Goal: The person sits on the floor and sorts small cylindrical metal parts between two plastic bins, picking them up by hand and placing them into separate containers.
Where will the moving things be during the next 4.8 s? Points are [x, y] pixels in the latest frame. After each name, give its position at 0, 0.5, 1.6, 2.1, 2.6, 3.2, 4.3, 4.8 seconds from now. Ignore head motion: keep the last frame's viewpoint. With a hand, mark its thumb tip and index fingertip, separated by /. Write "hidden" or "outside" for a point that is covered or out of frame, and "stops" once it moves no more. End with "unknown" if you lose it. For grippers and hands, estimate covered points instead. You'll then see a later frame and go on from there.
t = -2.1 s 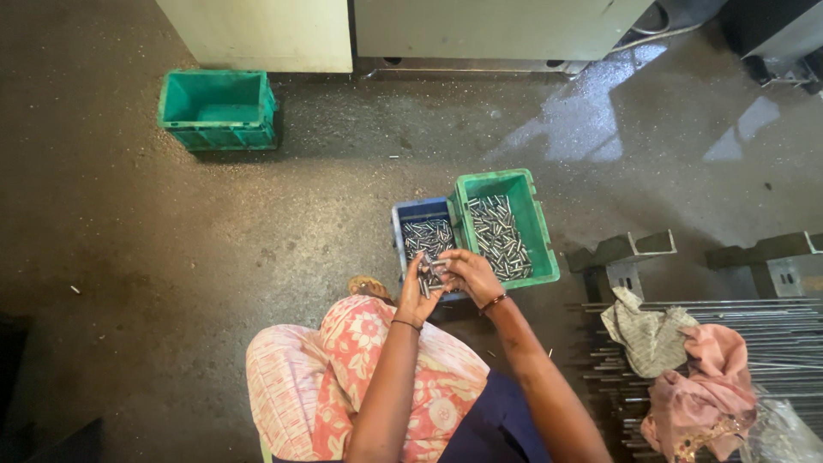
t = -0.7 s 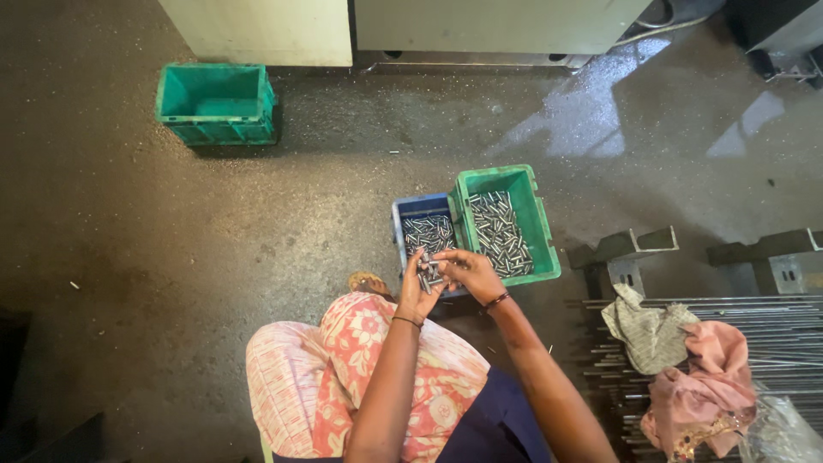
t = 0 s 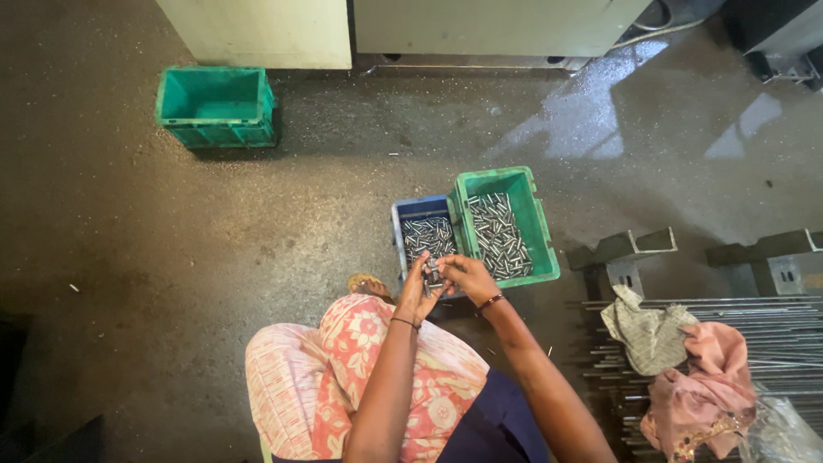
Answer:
left hand: [425, 253]/[445, 260] [406, 250]/[422, 256] [426, 252]/[443, 261] [419, 249]/[448, 248] [425, 255]/[436, 256] [410, 252]/[435, 245] [413, 249]/[438, 252] [422, 254]/[440, 261]
right hand: [444, 269]/[437, 266] [442, 275]/[443, 273] [443, 267]/[438, 265] [436, 276]/[440, 275] [443, 274]/[438, 268] [425, 276]/[427, 274] [425, 291]/[429, 284] [440, 272]/[434, 268]

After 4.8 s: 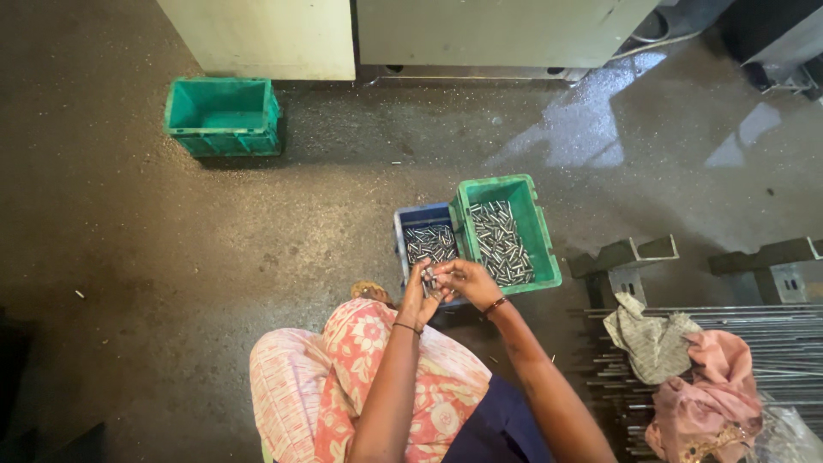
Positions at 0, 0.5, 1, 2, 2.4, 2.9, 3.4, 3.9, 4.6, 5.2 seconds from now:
small slotted metal gauge plate: [427, 273] [423, 266] [417, 264] [417, 254] [431, 255] [429, 267] [430, 270] [412, 274] [431, 271] [433, 271]
left hand: [425, 258]/[443, 265] [413, 256]/[432, 261] [405, 254]/[429, 259] [407, 257]/[421, 251] [419, 259]/[433, 259] [415, 252]/[432, 269] [416, 251]/[434, 271] [396, 257]/[411, 272] [416, 258]/[428, 271] [419, 256]/[432, 270]
right hand: [442, 275]/[437, 272] [454, 274]/[448, 276] [433, 283]/[434, 280] [434, 271]/[435, 258] [431, 277]/[437, 270] [444, 270]/[437, 267] [444, 272]/[439, 268] [447, 266]/[445, 258] [479, 276]/[489, 238] [473, 254]/[485, 246]

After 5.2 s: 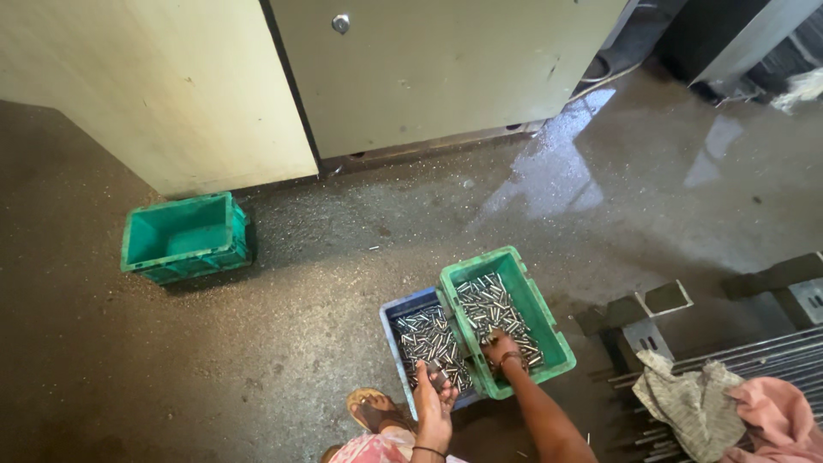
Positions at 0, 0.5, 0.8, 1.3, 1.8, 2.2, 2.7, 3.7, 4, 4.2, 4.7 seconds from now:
small slotted metal gauge plate: [436, 378] [440, 375] [442, 387] [456, 392] [441, 402] [425, 400] [402, 400] [461, 414] [457, 413] [458, 411] [441, 406]
handful of small metal pins: [494, 342] [525, 350] [536, 350] [510, 398] [452, 449] [426, 455] [397, 453] [451, 450] [448, 451] [447, 448] [438, 437]
left hand: [417, 363]/[434, 377] [427, 373]/[439, 371] [436, 386]/[444, 376] [442, 401]/[461, 388] [423, 409]/[447, 401] [412, 408]/[433, 402] [385, 409]/[405, 394] [445, 403]/[467, 418] [442, 404]/[462, 422] [440, 403]/[460, 419] [422, 395]/[438, 407]
right hand: [477, 343]/[488, 329] [525, 314]/[522, 320] [548, 317]/[532, 318] [526, 366]/[510, 378] [452, 452]/[441, 454] [420, 446]/[419, 441] [374, 454]/[378, 445] [478, 412]/[470, 401] [478, 411]/[469, 404] [477, 408]/[466, 403] [478, 419]/[470, 415]

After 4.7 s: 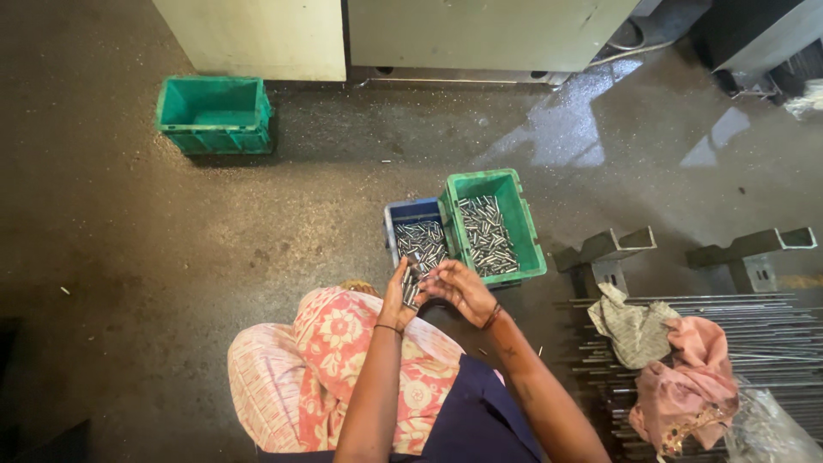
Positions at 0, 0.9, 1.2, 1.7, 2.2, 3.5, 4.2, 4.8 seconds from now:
left hand: [403, 259]/[414, 269] [408, 260]/[421, 272] [413, 262]/[428, 275] [413, 262]/[433, 273] [405, 260]/[416, 268] [416, 260]/[429, 273] [394, 256]/[408, 267] [402, 258]/[416, 267]
right hand: [445, 274]/[439, 272] [436, 270]/[430, 265] [435, 272]/[432, 269] [438, 267]/[433, 268] [418, 281]/[415, 266] [434, 273]/[434, 269] [430, 275]/[427, 276] [438, 265]/[433, 260]

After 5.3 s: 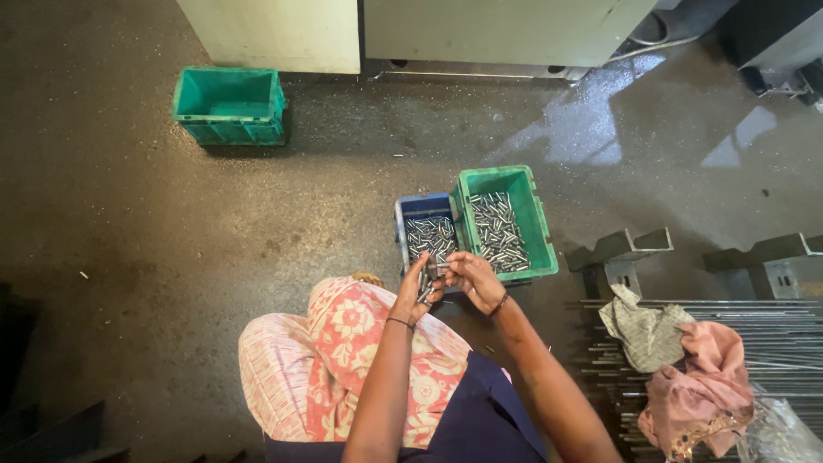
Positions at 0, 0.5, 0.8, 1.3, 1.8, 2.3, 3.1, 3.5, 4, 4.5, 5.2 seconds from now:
small slotted metal gauge plate: [432, 266] [410, 257] [406, 256] [432, 264] [428, 267] [421, 262] [428, 265] [415, 258] [418, 260] [428, 261] [416, 260]
handful of small metal pins: [424, 287] [411, 278] [407, 275] [422, 282] [423, 285] [416, 280] [424, 282] [414, 273] [415, 275] [423, 279] [414, 277]
left hand: [422, 253]/[439, 267] [398, 251]/[409, 259] [391, 253]/[411, 265] [420, 252]/[442, 262] [419, 253]/[436, 265] [411, 253]/[422, 266] [421, 251]/[431, 264] [403, 249]/[415, 257] [406, 249]/[417, 258] [417, 250]/[438, 260] [405, 251]/[418, 260]
right hand: [455, 265]/[450, 260] [432, 281]/[433, 280] [415, 296]/[419, 290] [443, 256]/[437, 256] [451, 253]/[444, 256] [419, 286]/[419, 280] [452, 252]/[445, 254] [448, 270]/[444, 260] [452, 255]/[443, 253] [445, 257]/[437, 256] [419, 282]/[431, 279]

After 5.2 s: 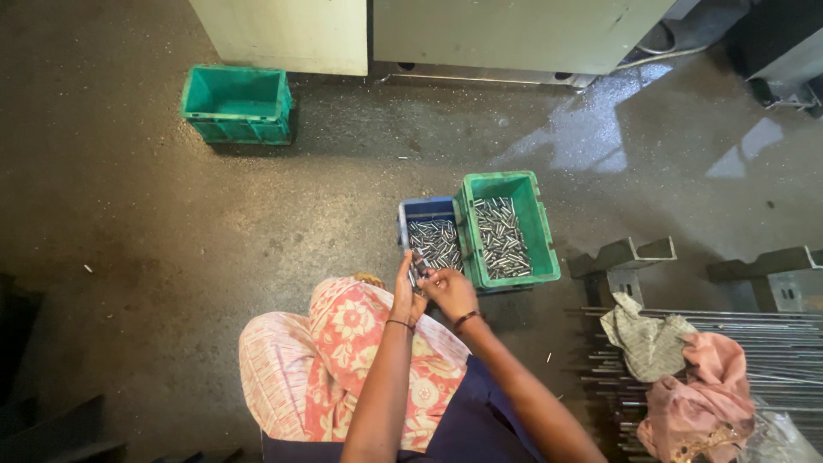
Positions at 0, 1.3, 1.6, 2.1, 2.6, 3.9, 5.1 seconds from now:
right hand: [420, 285]/[432, 281] [425, 290]/[432, 286] [447, 262]/[438, 261] [441, 265]/[434, 263] [451, 256]/[443, 263] [440, 267]/[433, 263] [432, 270]/[429, 264]

